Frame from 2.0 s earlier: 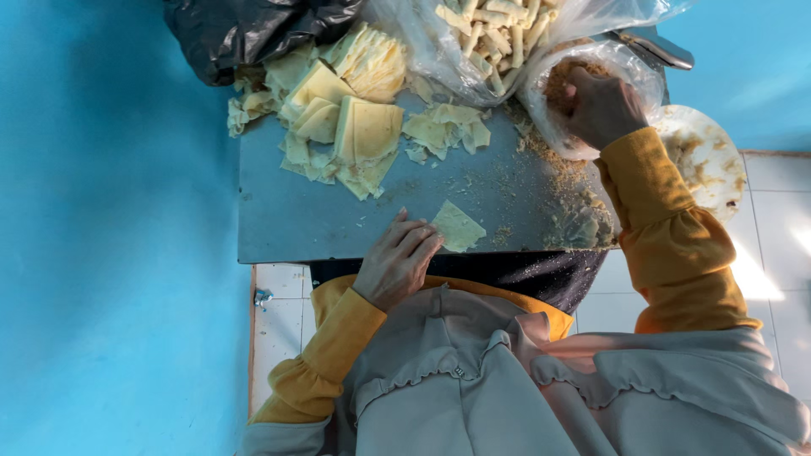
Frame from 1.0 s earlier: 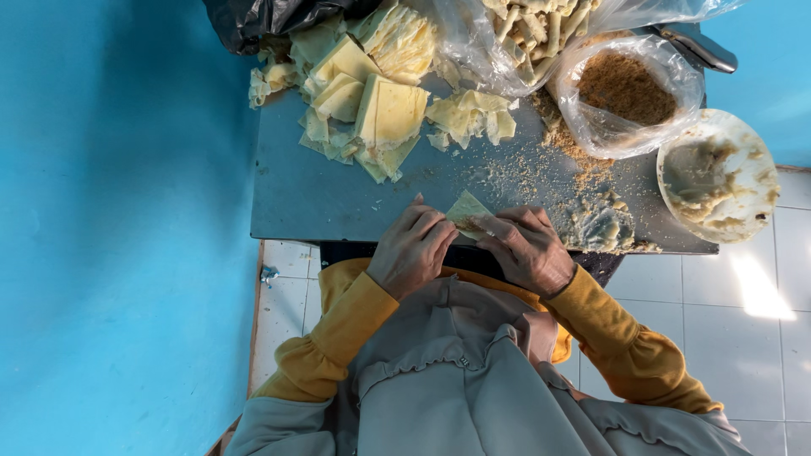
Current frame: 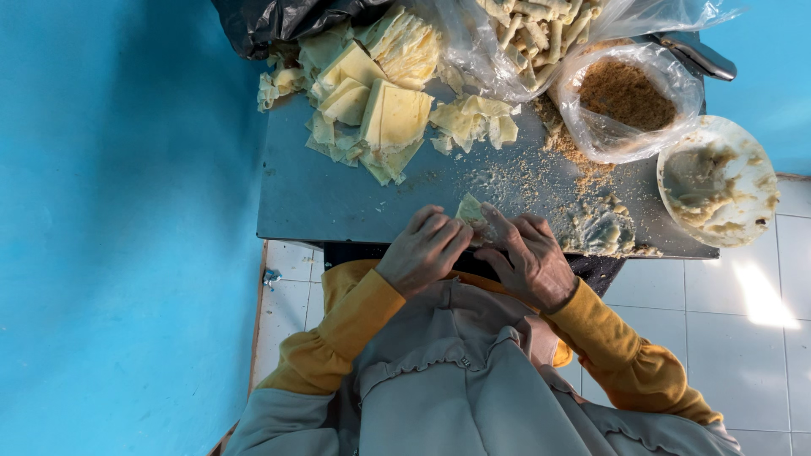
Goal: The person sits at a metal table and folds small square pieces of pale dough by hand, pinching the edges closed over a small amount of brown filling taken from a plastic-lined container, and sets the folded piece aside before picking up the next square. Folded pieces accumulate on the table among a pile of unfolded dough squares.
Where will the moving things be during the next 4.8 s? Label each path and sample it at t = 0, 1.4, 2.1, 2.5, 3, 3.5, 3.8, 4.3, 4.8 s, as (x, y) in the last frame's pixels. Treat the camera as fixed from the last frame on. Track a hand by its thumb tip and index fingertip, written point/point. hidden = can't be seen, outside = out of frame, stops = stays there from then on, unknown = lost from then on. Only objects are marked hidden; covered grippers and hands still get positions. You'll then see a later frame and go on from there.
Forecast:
pale dough wrapper: (473, 219) (470, 209) (465, 197) (462, 189) hidden hidden hidden hidden hidden
pale dough wrapper: hidden hidden hidden hidden (402, 114) (416, 117) (439, 121) (455, 185) (453, 193)
left hand: (458, 241)/(467, 227) (449, 225)/(454, 215) (465, 227)/(447, 203) (412, 175)/(396, 141) (393, 171)/(383, 133) (401, 173)/(387, 133) (411, 157)/(385, 119) (441, 177)/(446, 179) (454, 204)/(450, 167)
right hand: (484, 255)/(491, 211) (483, 217)/(480, 180) (486, 227)/(476, 182) (466, 193)/(463, 144) (401, 122)/(407, 43) (435, 99)/(443, 14) (451, 117)/(449, 40) (475, 199)/(493, 132) (501, 114)/(507, 62)

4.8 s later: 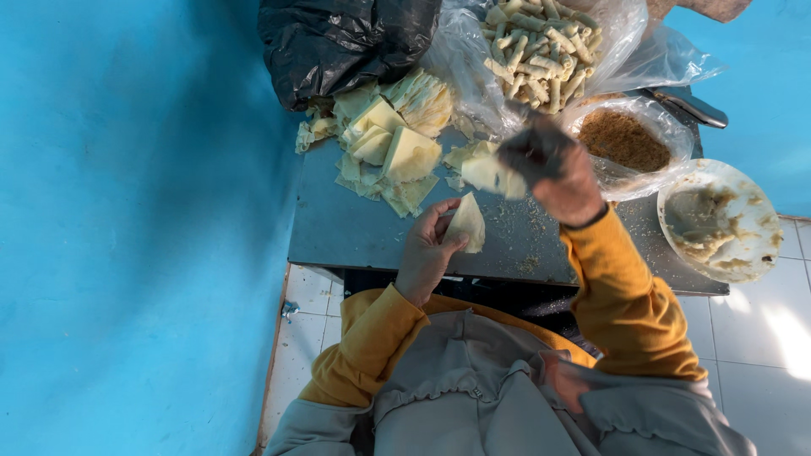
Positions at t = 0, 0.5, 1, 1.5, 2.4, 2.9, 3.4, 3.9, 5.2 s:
pale dough wrapper: (465, 225) (470, 228) (478, 243) (475, 256) (486, 260) (484, 256) (480, 255) (481, 257) (478, 246)
torn pale dough piece: (483, 170) (476, 142) stops
left hand: (466, 236)/(462, 202) (467, 237)/(459, 203) (463, 272)/(460, 246) (454, 281)/(460, 267) (465, 283)/(471, 270) (464, 282)/(473, 268) (461, 282)/(469, 270) (460, 281)/(465, 267) (471, 280)/(473, 268)
right hand: (509, 154)/(512, 109) (481, 262)/(502, 194) (541, 246)/(529, 214) (626, 303)/(608, 268) (511, 258)/(477, 228) (504, 240)/(485, 225) (506, 244)/(489, 215) (556, 237)/(529, 225) (479, 267)/(479, 256)

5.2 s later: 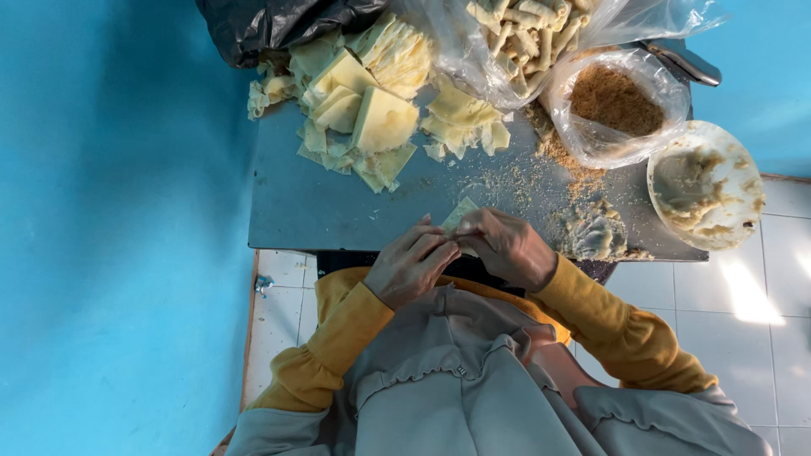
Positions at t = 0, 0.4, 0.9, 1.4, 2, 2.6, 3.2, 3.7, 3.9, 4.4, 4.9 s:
pale dough wrapper: (461, 222) (470, 228) (468, 224) (467, 217) (465, 216) (468, 215) (468, 212) (462, 193) hidden hidden hidden
thin stack of fan-shaped dough wrappers: hidden hidden hidden hidden hidden hidden hidden hidden hidden (395, 123) (434, 140)
left hand: (454, 257)/(456, 245) (453, 251)/(453, 243) (461, 260)/(466, 242) (456, 239)/(458, 237) (458, 231)/(455, 225) (450, 228)/(453, 220) (472, 242)/(458, 206) (383, 150)/(367, 117) (386, 135)/(371, 106) (393, 143)/(382, 106) (410, 148)/(409, 113)
right hand: (463, 244)/(462, 232) (498, 262)/(496, 241) (477, 270)/(492, 238) (482, 235)/(482, 197) (479, 228)/(478, 185) (482, 225)/(485, 188) (487, 240)/(481, 201) (473, 178)/(468, 135) (561, 60)/(548, 22) (409, 113)/(395, 57) (456, 118)/(452, 56)

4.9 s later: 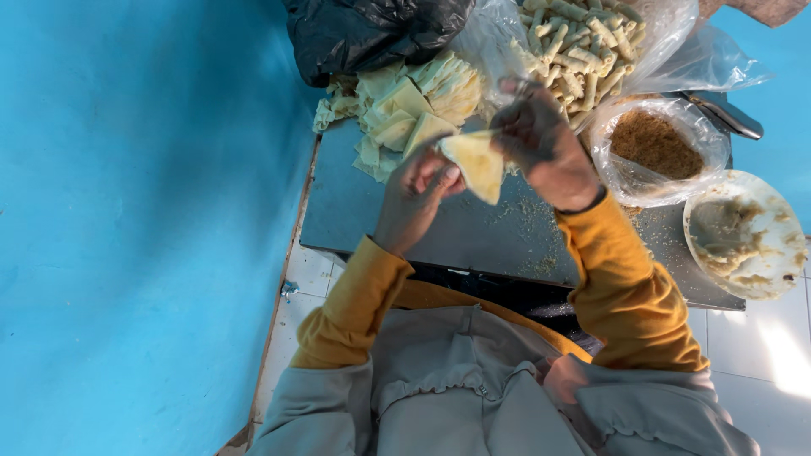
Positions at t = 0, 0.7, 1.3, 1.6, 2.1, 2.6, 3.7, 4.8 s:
pale dough wrapper: hidden hidden hidden hidden (536, 211) (512, 251) (497, 254) (495, 247)
thin stack of fan-shaped dough wrappers: (475, 162) (481, 187) (496, 217) (500, 220) (453, 206) (430, 199) stops
left hand: (450, 168)/(452, 137) (476, 201)/(480, 201) (487, 212)/(492, 201) (495, 220)/(499, 200) (448, 196)/(441, 190) (484, 278)/(485, 258) (469, 275)/(474, 265) (481, 275)/(479, 265)
right hand: (496, 145)/(498, 89) (489, 217)/(517, 159) (509, 217)/(525, 178) (511, 223)/(533, 179) (574, 198)/(593, 171) (558, 241)/(539, 219) (636, 183)/(606, 179) (496, 261)/(494, 251)

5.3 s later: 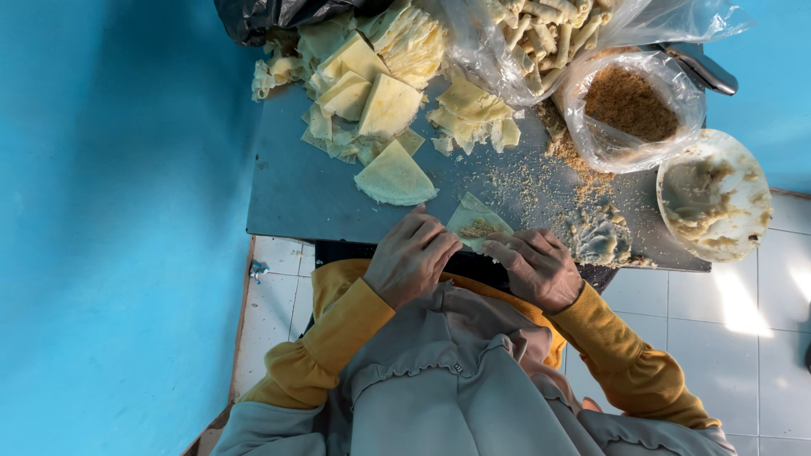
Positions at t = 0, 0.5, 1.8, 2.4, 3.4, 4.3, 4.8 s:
pale dough wrapper: (475, 224) (474, 224) (469, 210) (471, 213) (469, 205) (467, 193) (466, 187)
left hand: (458, 247)/(454, 240) (453, 243)/(451, 238) (465, 231)/(466, 222) (470, 225)/(468, 220) (457, 231)/(462, 211) (463, 225)/(454, 187) (390, 193)/(383, 155)
right hand: (499, 259)/(490, 242) (480, 273)/(488, 243) (480, 231)/(476, 187) (482, 225)/(479, 177) (484, 227)/(481, 194) (479, 229)/(473, 183) (473, 189)/(476, 125)

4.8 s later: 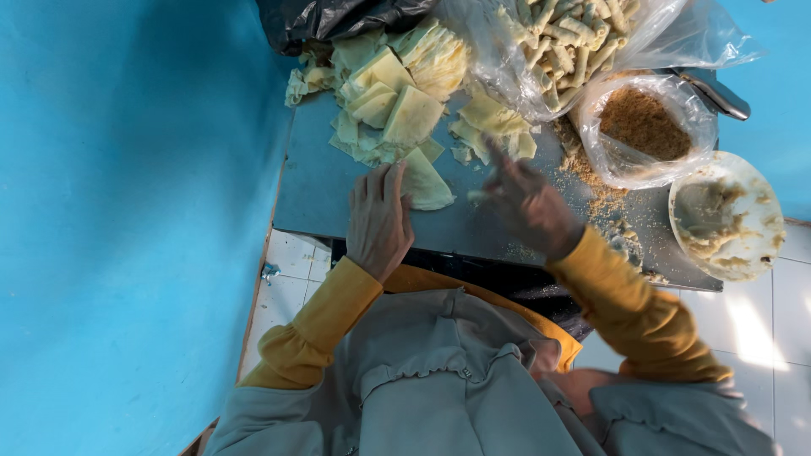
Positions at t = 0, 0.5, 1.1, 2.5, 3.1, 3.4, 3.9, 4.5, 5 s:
pale dough wrapper: hidden hidden hidden (468, 160) (490, 230) (493, 239) (488, 238) stops
left hand: (406, 199)/(401, 162) (391, 191)/(395, 170) (389, 192)/(390, 181) (417, 176)/(397, 154) (465, 262)/(469, 242) (464, 266)/(477, 251) (472, 264)/(478, 249) (452, 264)/(460, 241) (462, 260)/(469, 243)
right hand: (486, 199)/(492, 137) (428, 191)/(422, 141) (415, 198)/(417, 144) (478, 164)/(484, 131) (550, 222)/(546, 214) (528, 240)/(486, 213) (587, 230)/(546, 200) (616, 293)/(585, 254) (508, 237)/(480, 205)

